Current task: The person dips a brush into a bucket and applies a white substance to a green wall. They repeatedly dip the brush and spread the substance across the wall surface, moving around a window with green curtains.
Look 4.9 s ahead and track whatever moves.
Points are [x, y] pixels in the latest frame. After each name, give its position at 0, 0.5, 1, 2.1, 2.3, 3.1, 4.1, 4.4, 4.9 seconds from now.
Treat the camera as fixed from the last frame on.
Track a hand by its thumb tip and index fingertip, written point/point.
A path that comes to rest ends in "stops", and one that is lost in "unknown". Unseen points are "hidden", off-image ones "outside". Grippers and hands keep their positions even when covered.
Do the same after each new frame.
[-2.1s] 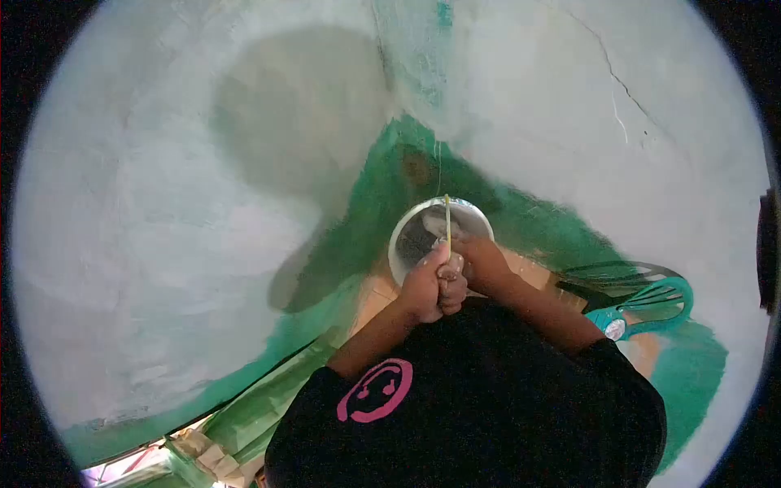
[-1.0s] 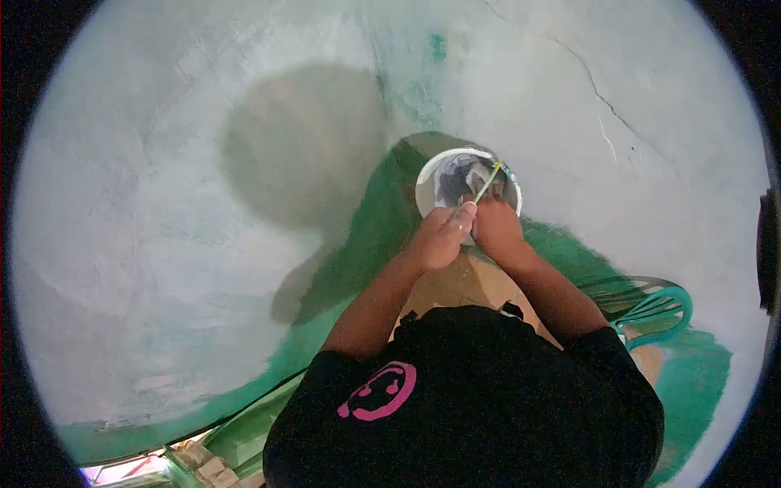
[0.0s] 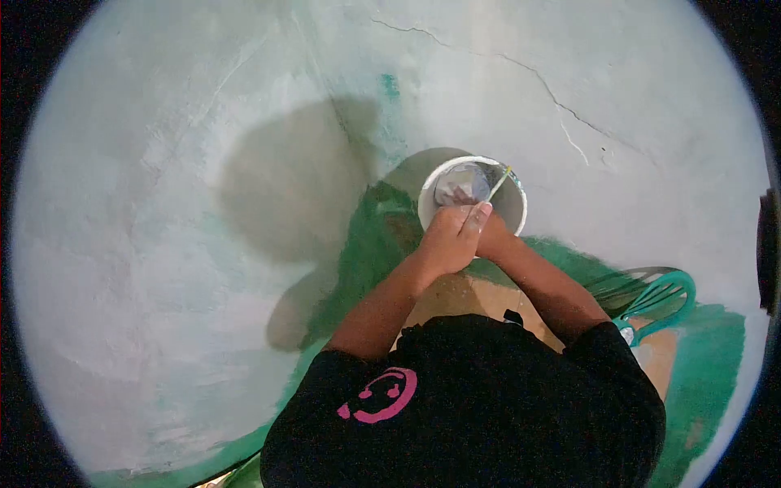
white paint bucket: [472, 198] [474, 195] [474, 197] [483, 218] [495, 233] [495, 231] [507, 220] [447, 227] [381, 215]
wide paintbrush with red-tipped handle: [461, 195] [464, 188] hidden [542, 244] [570, 245] [641, 172] [597, 151] [538, 143] [464, 128]
left hand: [486, 209]/[484, 223] [479, 204]/[478, 222] [476, 205]/[474, 226] [469, 198]/[466, 224] [489, 205]/[484, 228] [479, 213]/[468, 228] [492, 200]/[489, 220] [435, 208]/[432, 228] [381, 203]/[376, 213]
right hand: [449, 229]/[447, 219] [463, 221]/[456, 193] [459, 238]/[458, 226] [563, 243]/[557, 228] [598, 244]/[585, 234] [659, 173]/[646, 172] [580, 156]/[586, 141] [529, 141]/[530, 134] [456, 140]/[461, 124]

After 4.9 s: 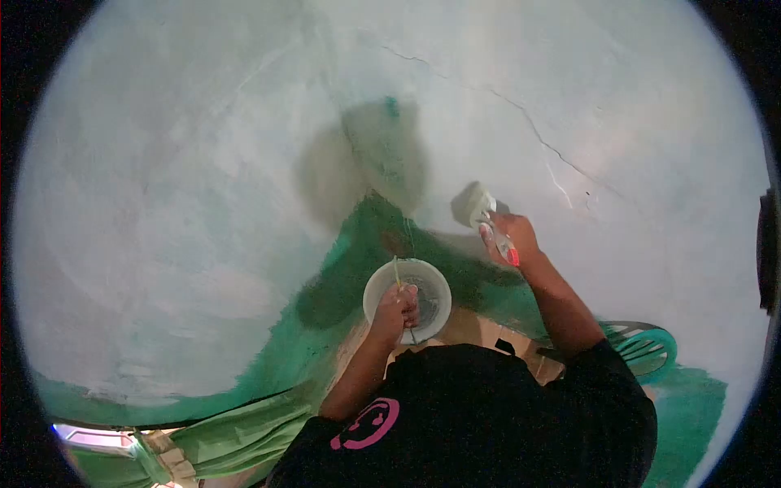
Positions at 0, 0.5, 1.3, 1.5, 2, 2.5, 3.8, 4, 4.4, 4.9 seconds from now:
white paint bucket: [410, 299] [356, 299] [335, 300] [342, 298] [349, 299] [359, 299] [356, 269] [359, 271] [372, 266] [374, 276]
wide paintbrush with red-tipped handle: [491, 223] [397, 97] [371, 87] [392, 133] [399, 128] [392, 188] [400, 179] [400, 159] [417, 229] [403, 183]
left hand: [411, 289]/[406, 296] [381, 288]/[375, 296] [364, 288]/[360, 296] [363, 289]/[361, 296] [376, 292]/[371, 298] [380, 291]/[375, 299] [378, 267]/[375, 272] [370, 263]/[370, 273] [370, 268]/[370, 277] [378, 275]/[375, 286]
right hand: [482, 235]/[488, 217] [400, 106]/[387, 77] [372, 93]/[357, 78] [392, 140]/[381, 128] [398, 134]/[388, 121] [392, 186]/[386, 176] [398, 182]/[392, 171] [395, 147]/[389, 136] [409, 224]/[407, 221] [417, 175]/[405, 174]

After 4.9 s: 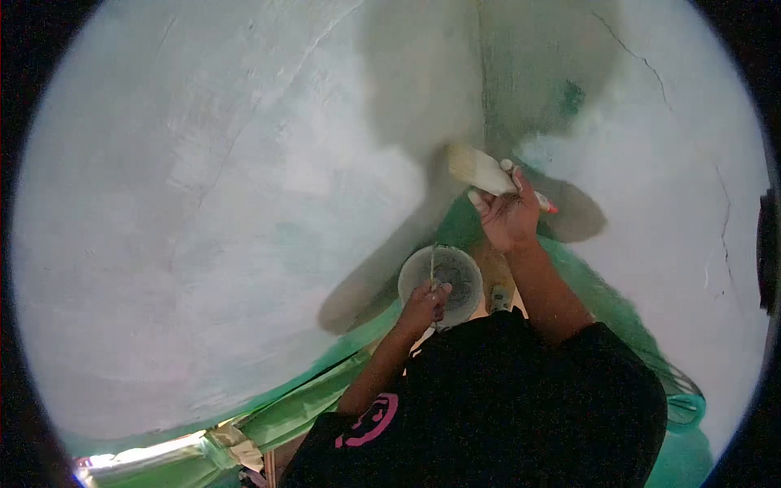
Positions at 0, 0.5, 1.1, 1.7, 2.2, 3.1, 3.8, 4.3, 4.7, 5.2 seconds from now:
white paint bucket: [442, 284] [440, 284] [445, 284] [457, 285] [459, 297] [461, 287] [461, 290] [455, 303] [432, 321] [402, 362]
wide paintbrush with red-tipped handle: [498, 178] [494, 184] [503, 228] [508, 224] [492, 163] [482, 219] [482, 198] [461, 81] [490, 159] [483, 311]
left hand: [446, 285]/[441, 295] [444, 287]/[436, 294] [440, 290]/[434, 294] [451, 291]/[444, 296] [446, 298]/[440, 308] [450, 289]/[445, 302] [452, 291]/[449, 302] [447, 298]/[441, 309] [440, 321]/[434, 326] [399, 350]/[398, 356]
right hand: [520, 170]/[502, 164] [498, 177]/[491, 171] [494, 223]/[496, 217] [502, 216]/[501, 212] [494, 182]/[490, 169] [478, 223]/[478, 218] [479, 207]/[473, 194] [455, 107]/[455, 63] [487, 179]/[487, 170] [484, 311]/[485, 297]

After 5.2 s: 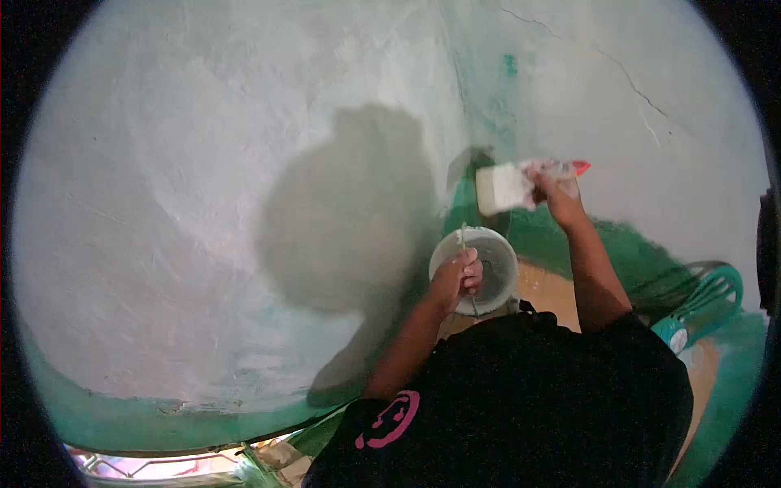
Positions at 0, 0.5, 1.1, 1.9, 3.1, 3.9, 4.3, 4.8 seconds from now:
white paint bucket: [476, 268] [446, 277] [423, 282] [437, 271] [485, 197] [519, 157] [518, 165] [510, 171]
wide paintbrush with red-tipped handle: [528, 182] [464, 277] hidden hidden [472, 220] hidden hidden [507, 189]
left hand: [472, 254]/[471, 264] [455, 282]/[451, 294] [419, 296]/[426, 294] [444, 275]/[446, 280] [479, 202]/[486, 206] [512, 169]/[518, 170] [513, 170]/[517, 177] [508, 178]/[510, 184]
right hand: [530, 175]/[525, 174] [471, 292]/[477, 284] [454, 294]/[452, 282] [463, 299]/[464, 294] [486, 245]/[483, 237] [523, 204]/[522, 200] [525, 209]/[521, 205] [515, 197]/[512, 189]

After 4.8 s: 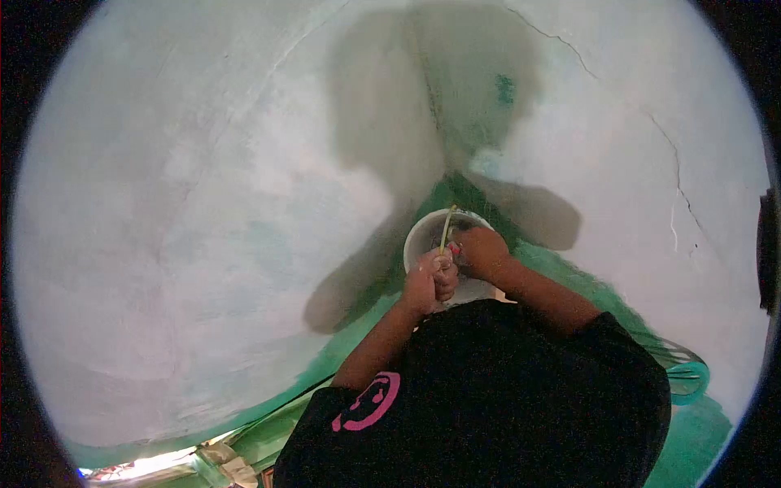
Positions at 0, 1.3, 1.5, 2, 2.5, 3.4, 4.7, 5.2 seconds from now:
white paint bucket: [449, 246] [398, 280] [395, 281] [394, 282] [396, 281] [426, 272] [440, 272] [429, 303]
wide paintbrush with red-tipped handle: [454, 248] [517, 169] [613, 98] [509, 176] [559, 125] [513, 185] [445, 198] [457, 179]
left hand: [442, 257]/[445, 263] [407, 276]/[401, 287] [408, 277]/[404, 288] [412, 285]/[411, 290] [415, 285]/[416, 287] [431, 266]/[428, 278] [435, 267]/[436, 281] [417, 301]/[417, 316]
right hand: [459, 261]/[461, 247] [512, 163]/[521, 162] [596, 106]/[598, 93] [509, 180]/[513, 172] [550, 138]/[555, 121] [512, 193]/[513, 184] [454, 192]/[443, 183] [466, 176]/[451, 171]

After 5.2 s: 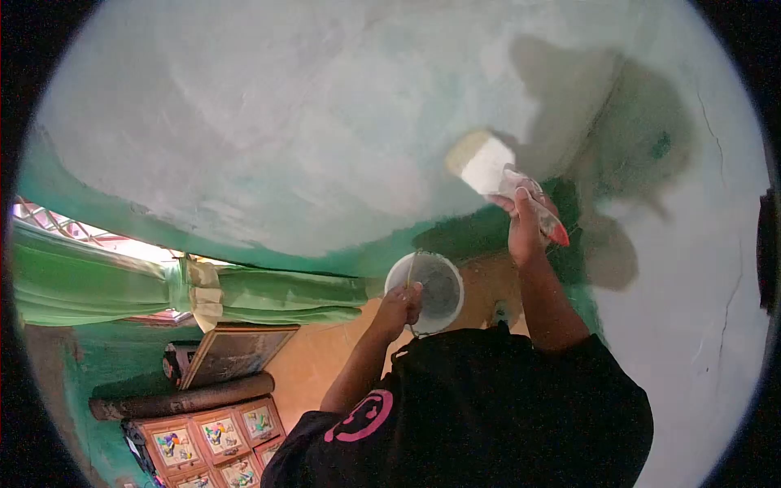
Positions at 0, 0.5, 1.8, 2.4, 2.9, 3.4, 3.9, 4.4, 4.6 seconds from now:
white paint bucket: [426, 292] [367, 323] [404, 303] [406, 298] [368, 312] [312, 327] [288, 334] [275, 335] [272, 332]
wide paintbrush with red-tipped handle: [509, 185] [464, 249] [448, 221] [454, 205] [456, 237] [351, 230] [394, 241] [285, 255] [324, 273]
left hand: [416, 284]/[409, 298] [369, 315]/[366, 325] [384, 298]/[383, 313] [382, 292]/[381, 305] [351, 302]/[354, 313] [307, 316]/[309, 330] [287, 323]/[287, 333] [271, 327]/[278, 329] [269, 327]/[280, 324]
right hand: [519, 187]/[507, 176] [472, 240]/[462, 238] [460, 229]/[450, 215] [453, 204]/[441, 205] [453, 242]/[453, 228] [349, 236]/[363, 202] [386, 239]/[398, 223] [279, 263]/[286, 242] [320, 281]/[325, 270]

